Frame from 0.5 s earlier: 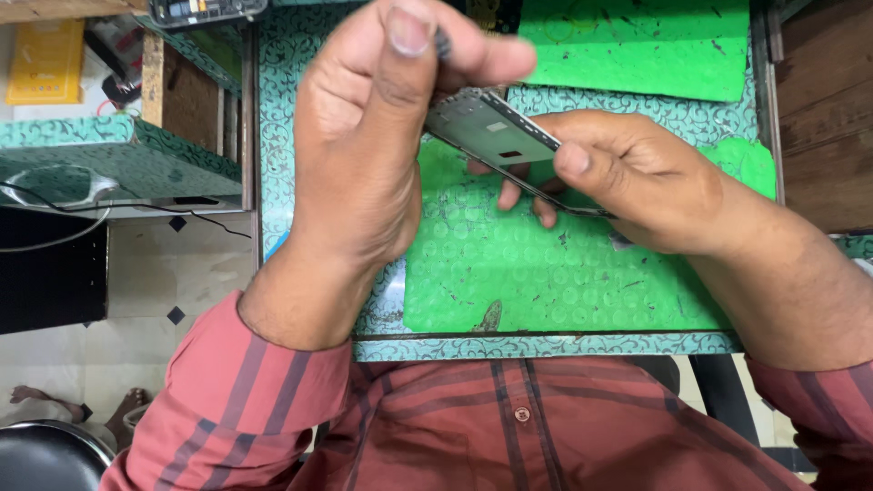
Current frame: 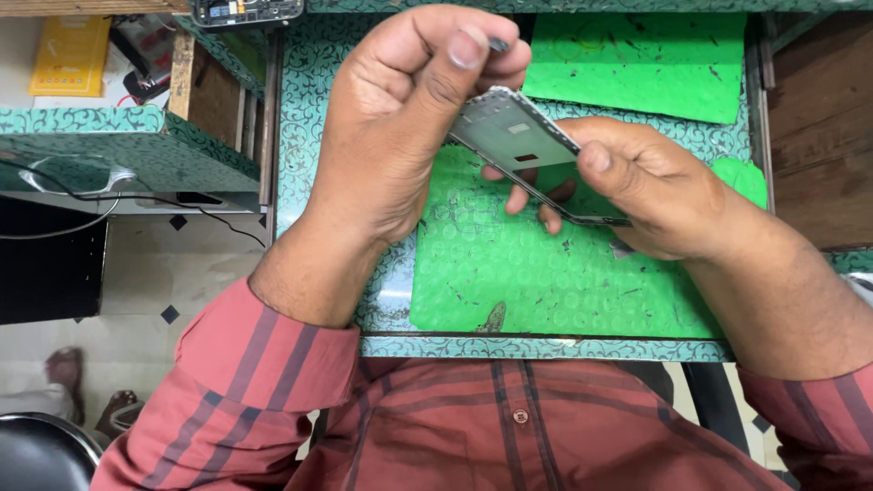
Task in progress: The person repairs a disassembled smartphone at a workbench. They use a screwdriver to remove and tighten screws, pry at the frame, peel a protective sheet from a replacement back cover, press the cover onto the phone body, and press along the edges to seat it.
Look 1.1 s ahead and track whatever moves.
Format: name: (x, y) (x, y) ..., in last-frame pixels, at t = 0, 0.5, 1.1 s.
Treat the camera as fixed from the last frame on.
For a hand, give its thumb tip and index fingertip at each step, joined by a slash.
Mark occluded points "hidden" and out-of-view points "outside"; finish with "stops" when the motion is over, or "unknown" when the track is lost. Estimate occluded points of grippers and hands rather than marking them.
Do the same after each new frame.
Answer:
small dark pry tool: (496, 44) (522, 69) (522, 76)
left hand: (465, 40)/(496, 53) (490, 66)/(516, 75) (493, 71)/(519, 81)
right hand: (592, 150)/(504, 169) (608, 139)/(515, 165) (614, 141)/(517, 175)

